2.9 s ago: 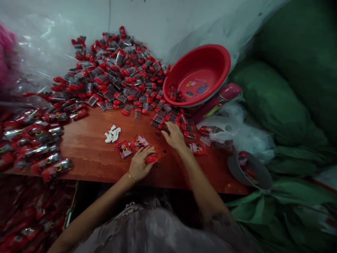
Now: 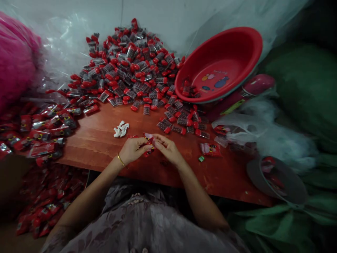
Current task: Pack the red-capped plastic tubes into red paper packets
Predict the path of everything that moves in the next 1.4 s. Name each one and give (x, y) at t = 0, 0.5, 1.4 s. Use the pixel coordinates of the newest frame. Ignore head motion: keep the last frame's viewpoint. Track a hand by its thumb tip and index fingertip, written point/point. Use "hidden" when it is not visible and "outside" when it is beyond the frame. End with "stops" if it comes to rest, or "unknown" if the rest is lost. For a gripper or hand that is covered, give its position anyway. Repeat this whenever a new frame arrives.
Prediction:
red-capped plastic tube: (164, 127) (164, 127) (164, 135)
left hand: (151, 146)/(148, 150) (155, 145)/(153, 150) (149, 137)/(146, 143)
right hand: (154, 144)/(151, 137) (157, 139)/(155, 142) (173, 139)/(165, 134)

